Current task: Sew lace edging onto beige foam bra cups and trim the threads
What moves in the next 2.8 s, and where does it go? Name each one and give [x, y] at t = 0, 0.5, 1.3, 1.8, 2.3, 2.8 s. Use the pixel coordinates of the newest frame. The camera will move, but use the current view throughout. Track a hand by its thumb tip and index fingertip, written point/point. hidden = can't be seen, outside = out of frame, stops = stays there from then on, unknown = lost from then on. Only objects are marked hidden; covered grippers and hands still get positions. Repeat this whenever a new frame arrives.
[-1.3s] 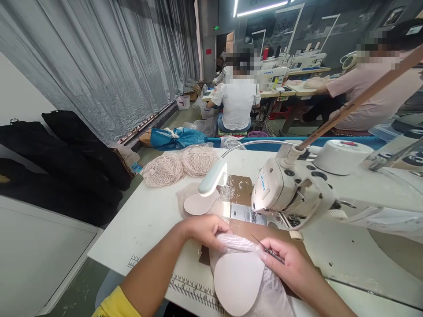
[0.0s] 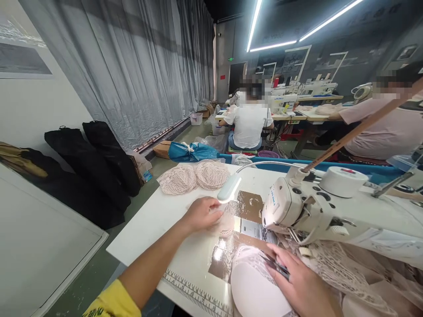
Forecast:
beige foam bra cup with lace: [256, 284] [267, 288] [271, 299] stops
beige foam bra cup with lace: [218, 220] [216, 242] [221, 268] [225, 272] [226, 272] [224, 262]
small metal thread snips: [278, 267] [284, 291] [263, 253] [265, 259] [259, 261] hidden
left hand: [224, 216]/[222, 211] [231, 226]/[225, 224] [250, 261]/[246, 253] [251, 258]/[251, 257] [249, 263]/[248, 261] [234, 250]/[233, 246]
right hand: [271, 265]/[264, 249] [273, 282]/[273, 290] [250, 250]/[247, 252] [258, 256]/[252, 253] [252, 254]/[248, 249] unknown

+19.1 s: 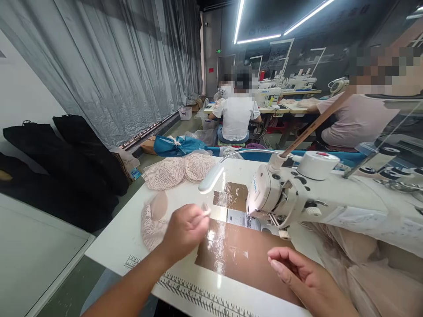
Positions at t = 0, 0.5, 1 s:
beige foam bra cup with lace: [233, 253] [228, 229] [232, 252]
left hand: [207, 218]/[201, 230] [254, 259]/[248, 256] [248, 242]/[255, 239]
right hand: [272, 259]/[268, 259] [263, 249]/[254, 255] [273, 253]/[248, 240]

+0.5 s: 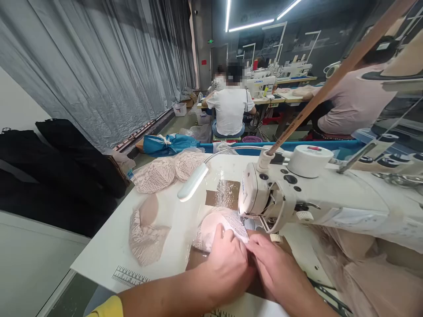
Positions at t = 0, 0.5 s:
beige foam bra cup with lace: [219, 231] [224, 254]
left hand: [246, 262]/[240, 259] [240, 245]/[247, 240]
right hand: [255, 250]/[247, 256] [266, 253]/[241, 240]

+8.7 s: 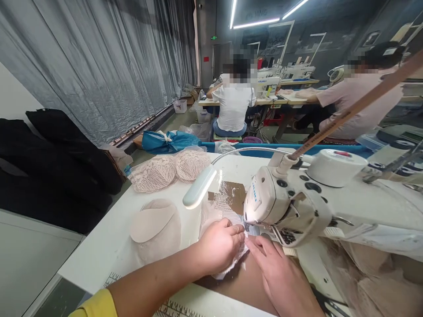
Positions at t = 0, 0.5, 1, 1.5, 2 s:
beige foam bra cup with lace: [221, 236] [222, 229] [221, 226] [224, 284] [224, 285]
right hand: [273, 261]/[246, 240] [271, 258]/[246, 239] [271, 257]/[248, 241] [265, 268]/[246, 261] [267, 267]/[248, 264]

